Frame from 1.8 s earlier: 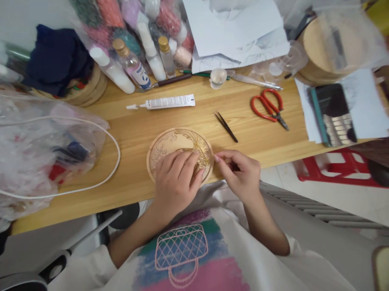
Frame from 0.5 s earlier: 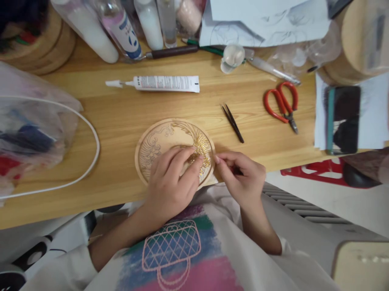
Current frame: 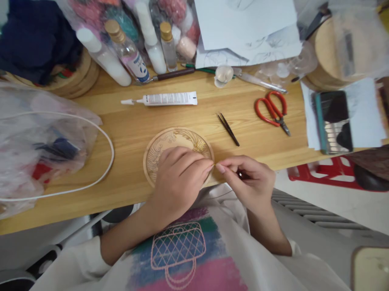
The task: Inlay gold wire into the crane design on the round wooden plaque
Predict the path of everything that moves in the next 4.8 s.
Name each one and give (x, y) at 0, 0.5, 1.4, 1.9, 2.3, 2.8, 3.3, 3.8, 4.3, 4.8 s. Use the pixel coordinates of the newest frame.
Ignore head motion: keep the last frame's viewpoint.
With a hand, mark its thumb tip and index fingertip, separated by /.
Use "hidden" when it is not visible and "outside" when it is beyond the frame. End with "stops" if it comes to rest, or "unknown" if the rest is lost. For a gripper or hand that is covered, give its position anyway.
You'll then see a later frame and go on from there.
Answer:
red-handled scissors: (274, 112) (274, 112) (274, 112) (274, 112) (274, 112) (274, 112) (274, 112) (274, 112) (274, 112) (265, 112)
long thin gold wire: (216, 166) (217, 166) (213, 157) (213, 159) (213, 159) (213, 160) (214, 158) hidden hidden hidden
left hand: (210, 164)/(212, 166) (210, 166)/(215, 169) (195, 168)/(198, 159) (195, 169)/(197, 159) (194, 168)/(199, 159) (193, 165)/(196, 158) (213, 158)/(211, 160) (195, 114)/(194, 122) (180, 64)/(182, 79) outside
right hand: (217, 168)/(216, 167) (220, 169)/(220, 169) (214, 160)/(211, 159) (214, 161)/(212, 161) (214, 161)/(212, 161) (214, 161)/(212, 161) (218, 161)/(216, 161) (224, 125)/(225, 122) (240, 111)/(235, 113) (266, 106)/(267, 105)

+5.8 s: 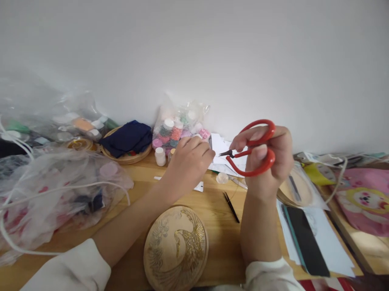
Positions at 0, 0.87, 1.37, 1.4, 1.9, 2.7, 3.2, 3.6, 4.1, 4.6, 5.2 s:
red-handled scissors: (249, 150) (245, 151) (235, 148) (234, 148) (226, 145) (264, 216) stops
white glue tube: (196, 186) (196, 186) (196, 186) (196, 186) (196, 186) (196, 186) (196, 186) (196, 186) (196, 186) (190, 186) (209, 192)
long thin gold wire: (234, 179) (236, 184) hidden hidden hidden (249, 208) stops
left hand: (211, 156)/(209, 161) (213, 158)/(209, 162) (211, 160)/(209, 163) (210, 160)/(208, 163) (206, 159)/(206, 163) (185, 191)/(186, 195) (189, 195)/(188, 189) (190, 194)/(191, 184) (191, 197)/(191, 187) (181, 187)/(182, 188) (183, 192)/(182, 193)
right hand: (257, 146)/(252, 146) (247, 147)/(245, 147) (238, 141)/(232, 144) (237, 140)/(230, 145) (228, 136)/(223, 143) (261, 214)/(260, 217) (234, 211)/(237, 202) (245, 209)/(251, 203) (193, 193)/(197, 184) (194, 185)/(193, 178) (211, 184)/(208, 175)

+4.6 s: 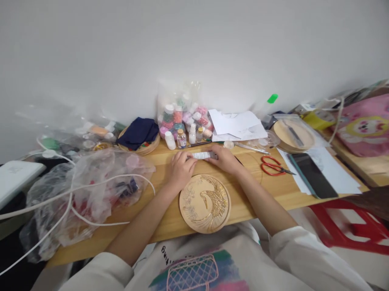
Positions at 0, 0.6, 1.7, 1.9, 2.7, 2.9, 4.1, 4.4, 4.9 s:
round wooden crane plaque: (205, 203) (205, 203) (205, 203) (205, 203) (204, 202) (201, 194) (203, 191) stops
white glue tube: (202, 155) (217, 150) (244, 145) (246, 143) (249, 142) (250, 143) (240, 142) stops
left hand: (194, 161)/(196, 163) (198, 164)/(197, 165) (185, 159)/(186, 160) (182, 155)/(182, 156) (196, 176)/(197, 177) (192, 171)/(193, 172) (193, 169)/(194, 170) (196, 167)/(198, 170) (197, 166)/(199, 170)
right hand: (205, 159)/(203, 153) (218, 146)/(215, 143) (231, 130)/(225, 142) (232, 129)/(226, 141) (237, 128)/(227, 140) (238, 128)/(228, 141) (236, 131)/(228, 142) stops

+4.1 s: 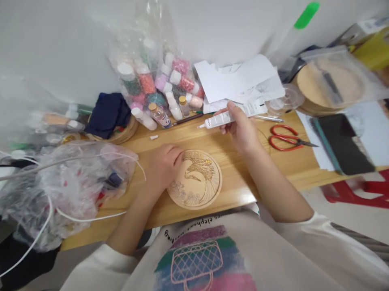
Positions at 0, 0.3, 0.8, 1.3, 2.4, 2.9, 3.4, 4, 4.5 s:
white glue tube: (234, 116) (236, 114) (237, 114) (257, 127) (242, 150) (242, 150) (240, 151) stops
left hand: (181, 153)/(184, 155) (184, 151)/(188, 154) (186, 150)/(190, 153) (215, 132)/(215, 132) (215, 125)/(209, 125) (214, 124)/(210, 123) (212, 139)/(210, 136) stops
right hand: (231, 96)/(221, 114) (231, 96)/(223, 113) (232, 97)/(224, 112) (266, 104)/(235, 123) (225, 141)/(223, 147) (225, 141)/(223, 146) (221, 144)/(220, 148) stops

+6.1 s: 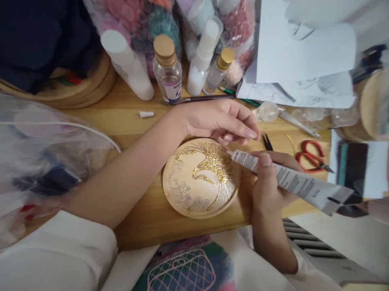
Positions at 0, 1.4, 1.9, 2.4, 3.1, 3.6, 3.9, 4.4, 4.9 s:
white glue tube: (288, 179) (286, 161) (319, 158) (304, 158) (305, 160) hidden hidden hidden hidden
left hand: (256, 143)/(256, 140) (259, 143)/(256, 138) (260, 142)/(246, 139) unknown
right hand: (260, 155)/(251, 156) (299, 146)/(276, 154) (341, 155)/(312, 151) (325, 158)/(304, 152) (321, 155)/(306, 153) unknown

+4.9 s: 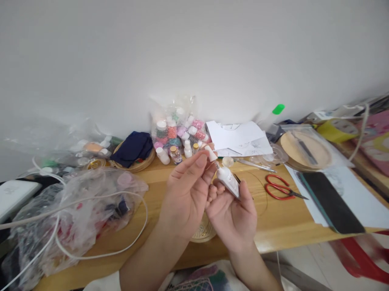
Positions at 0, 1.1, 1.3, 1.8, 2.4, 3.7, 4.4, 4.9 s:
white glue tube: (229, 181) (229, 181) (229, 181) (232, 181) (236, 182) (188, 177) (194, 168) (194, 168)
small white glue cap: (210, 154) (210, 155) (211, 155) (210, 154) (208, 153) (157, 170) (170, 167) (170, 167)
left hand: (207, 155)/(204, 153) (210, 157)/(204, 154) (213, 159)/(205, 153) (213, 160)/(205, 157) (212, 162)/(207, 159) (175, 177)/(171, 176) (191, 191)/(189, 190) (191, 192)/(198, 192)
right hand: (240, 181)/(226, 177) (240, 180)/(227, 177) (239, 181)/(228, 178) (245, 181)/(231, 176) (249, 183)/(236, 174) (196, 183)/(201, 172) (219, 173)/(217, 169) (240, 185)/(239, 187)

